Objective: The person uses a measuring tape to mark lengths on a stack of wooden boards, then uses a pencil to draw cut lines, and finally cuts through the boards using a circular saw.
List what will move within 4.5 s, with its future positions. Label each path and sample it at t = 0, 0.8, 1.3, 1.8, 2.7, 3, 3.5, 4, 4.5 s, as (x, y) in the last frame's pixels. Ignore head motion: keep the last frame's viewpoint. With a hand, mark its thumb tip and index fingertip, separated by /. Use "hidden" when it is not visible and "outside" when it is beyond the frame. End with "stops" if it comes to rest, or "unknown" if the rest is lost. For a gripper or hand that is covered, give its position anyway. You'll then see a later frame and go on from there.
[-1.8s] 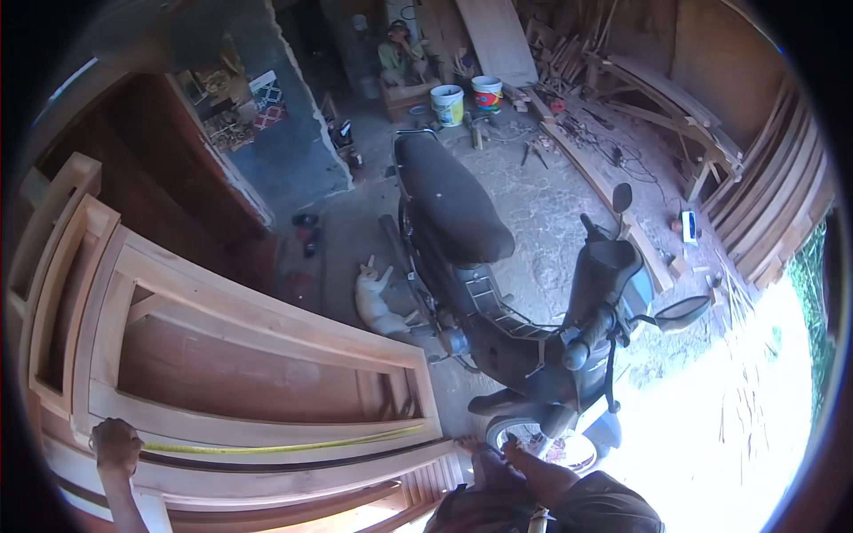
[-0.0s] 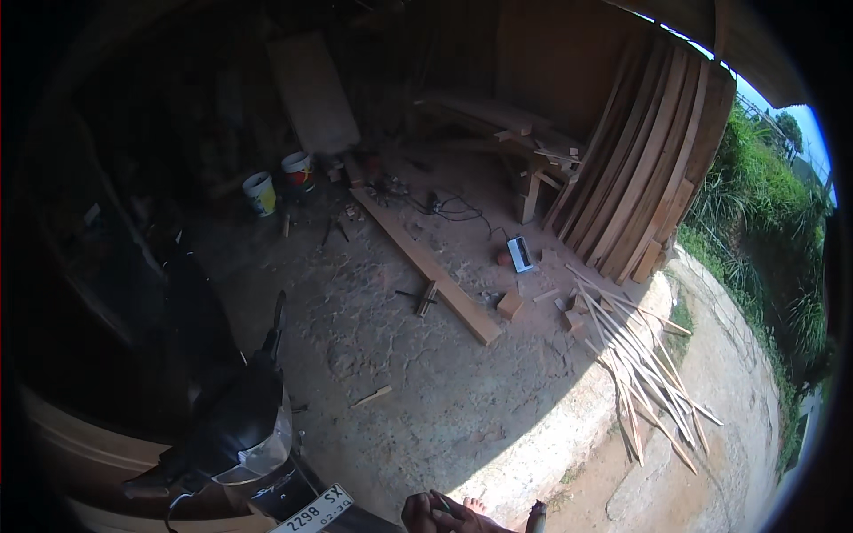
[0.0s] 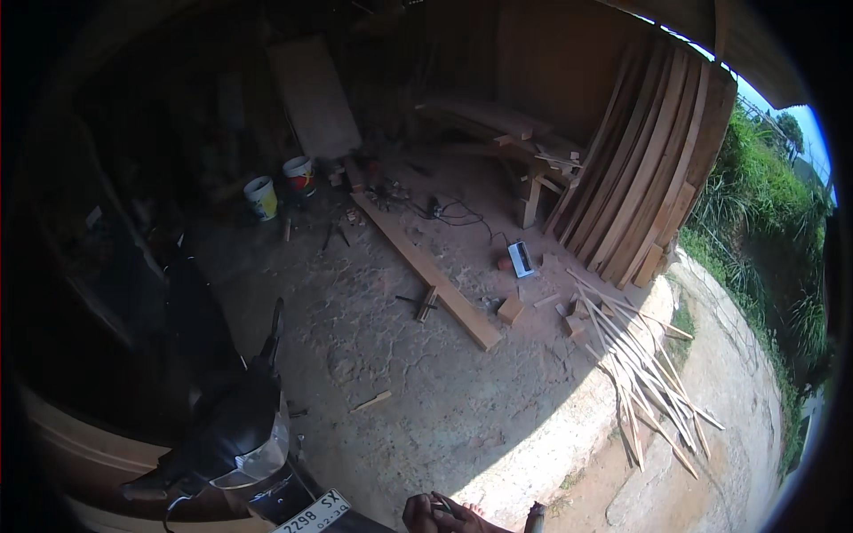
green tape measure with yellow blade: (446, 509) (522, 365) (471, 240) (493, 185) (476, 119) (478, 118) (481, 117) stops
left hand: (421, 498)/(429, 500) (315, 340)/(317, 340) (444, 233)/(447, 236) (430, 172)/(431, 173) (456, 150)/(457, 154) (452, 145)/(452, 148) (463, 147)/(463, 151) (461, 153)/(461, 158) (471, 139)/(472, 143)
right hand: (426, 514)/(422, 490) (524, 380)/(515, 372) (471, 240)/(466, 234) (492, 190)/(487, 188) (472, 117)/(474, 122) (474, 116)/(476, 121) (477, 115)/(480, 120) stops

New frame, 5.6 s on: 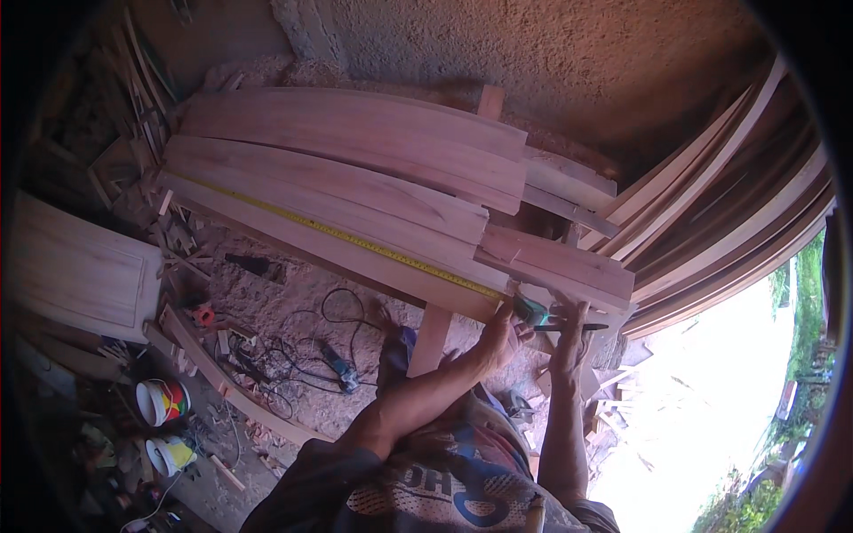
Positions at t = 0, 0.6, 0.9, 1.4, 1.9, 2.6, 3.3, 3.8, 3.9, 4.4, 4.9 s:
green tape measure with yellow blade: (530, 312) (529, 315) (532, 315) (534, 315) (533, 318) (534, 318) (533, 318) (535, 312) (535, 312) (527, 302) (472, 281)
green pencil: (576, 328) (516, 347) (535, 321) (523, 350) (510, 336) (508, 334) (509, 335) (539, 297) (542, 293) hidden hidden
left hand: (507, 295)/(526, 298) (513, 320)/(524, 327) (517, 306)/(533, 313) (516, 321)/(528, 327) (513, 317)/(520, 333) (512, 315)/(519, 333) (512, 312)/(525, 325) (513, 301)/(534, 308) (516, 299)/(539, 306) (440, 258)/(455, 256) (308, 190)/(318, 187)
right hand: (587, 304)/(565, 290) (508, 327)/(510, 316) (530, 322)/(526, 313) (514, 334)/(513, 318) (498, 324)/(504, 318) (496, 322)/(501, 314) (495, 323)/(501, 316) (524, 319)/(524, 302) (525, 324)/(528, 299) (522, 318)/(517, 301) (468, 287)/(464, 273)

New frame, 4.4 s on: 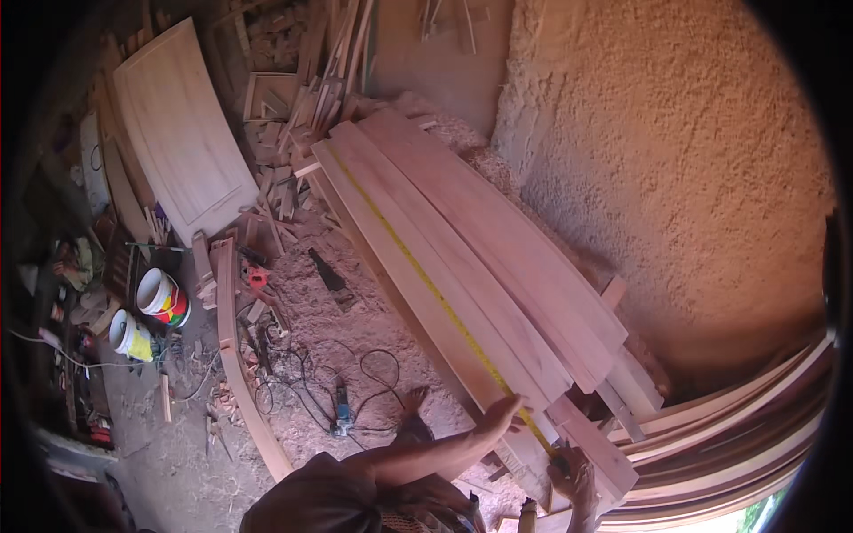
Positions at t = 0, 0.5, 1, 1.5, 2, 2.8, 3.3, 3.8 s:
green tape measure with yellow blade: (561, 461) (535, 426) (546, 413) (569, 400) (593, 416) (584, 423) stops
green pencil: hidden hidden hidden hidden (618, 396) (566, 410) stops
left hand: (520, 396)/(527, 399) (455, 277)/(463, 280) (459, 270)/(468, 274) (517, 324)/(526, 328) (580, 400)/(584, 404) (571, 404)/(577, 409) stops
right hand: (550, 471)/(555, 457) (528, 428)/(532, 417) (537, 413)/(540, 404) (557, 402)/(566, 391) (595, 405)/(610, 389) (564, 402)/(567, 399) stops

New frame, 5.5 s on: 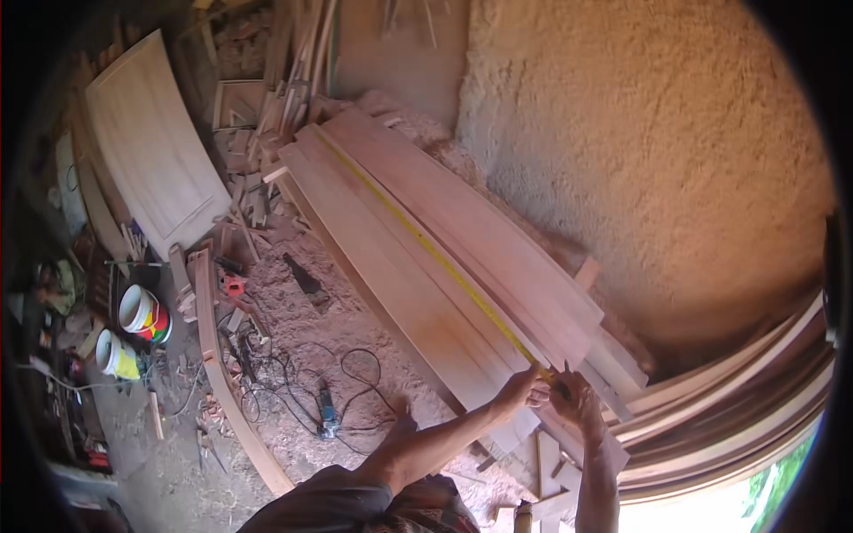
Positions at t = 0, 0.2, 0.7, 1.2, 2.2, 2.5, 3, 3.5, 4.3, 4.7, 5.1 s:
green tape measure with yellow blade: (558, 386) (548, 369) (566, 366) (582, 375) (594, 367) (597, 373) (595, 377) (594, 380) (593, 384) (588, 381) (600, 379)
green pencil: (566, 369) (548, 348) (564, 344) (585, 355) (610, 347) (618, 347) (579, 370) (580, 368) (580, 370) (578, 366) (618, 355)
left hand: (532, 364)/(543, 378) (495, 346)/(503, 350) (508, 352)/(509, 346) (514, 297)/(511, 291) (580, 358)/(587, 363) (579, 356)/(586, 358) (580, 366)/(586, 364) (577, 373)/(580, 362) (576, 380)/(587, 366) (563, 368)/(568, 367) (593, 371)/(595, 375)
right hand: (550, 390)/(550, 377) (540, 372)/(541, 363) (558, 366)/(558, 358) (576, 377)/(578, 369) (591, 369)/(598, 354) (600, 361)/(609, 349) (579, 365)/(580, 361) (580, 360)/(581, 358) (580, 364)/(580, 363) (577, 360)/(577, 359) (604, 367)/(610, 359)

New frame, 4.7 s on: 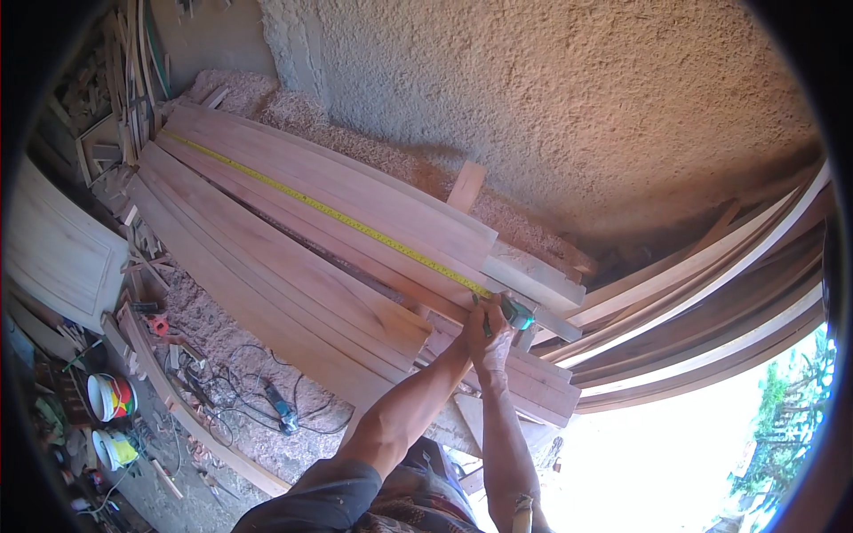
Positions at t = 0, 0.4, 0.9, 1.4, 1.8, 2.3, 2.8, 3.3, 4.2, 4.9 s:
green tape measure with yellow blade: (517, 314) (524, 318) (510, 302) (479, 293) (458, 267) (441, 237) (441, 234) (516, 258) (529, 285) (530, 286)
green pencil: (484, 317) (535, 294) (508, 280) (475, 268) hidden hidden hidden hidden (493, 281) (491, 281)
left hand: (484, 304)/(489, 303) (518, 304)/(523, 307) (473, 273)/(484, 274) (375, 216)/(386, 212) (352, 200)/(366, 199) (345, 191)/(361, 189) (360, 195)/(375, 195) (508, 250)/(515, 253) (499, 276)/(516, 277) (503, 277)/(518, 276)
right hand: (480, 310)/(480, 308) (518, 314)/(525, 300) (507, 312)/(501, 294) (477, 298)/(473, 286) (452, 274)/(450, 264) (433, 246)/(434, 237) (430, 242)/(431, 235) (508, 258)/(515, 243) (490, 280)/(493, 271) (488, 282)/(490, 271)

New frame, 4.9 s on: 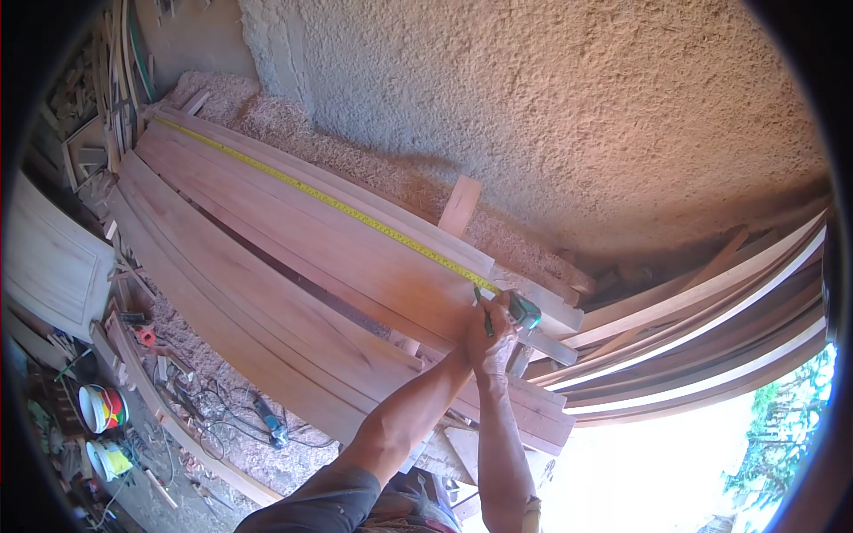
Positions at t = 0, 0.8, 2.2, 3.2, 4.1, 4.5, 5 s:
green tape measure with yellow blade: (525, 312) (520, 308) (446, 337) (387, 432) (550, 480) (542, 483) (542, 483)
green pencil: (484, 312) (479, 308) (464, 304) (410, 408) hidden hidden hidden
wooden try square with angled crosspiece: (533, 473) (533, 473) (533, 473) (533, 473) (518, 494) (529, 520) (438, 492)
left hand: (496, 302)/(512, 300) (483, 301)/(495, 296) (440, 320)/(454, 317) (352, 386)/(373, 386) (468, 493)/(472, 484) (453, 516)/(461, 503) (392, 500)/(399, 490)
right hand: (481, 313)/(483, 301) (476, 307)/(477, 300) (434, 340)/(449, 315) (364, 439)/(394, 407) (543, 463)/(546, 458) (578, 500)/(582, 490) (412, 506)/(411, 496)

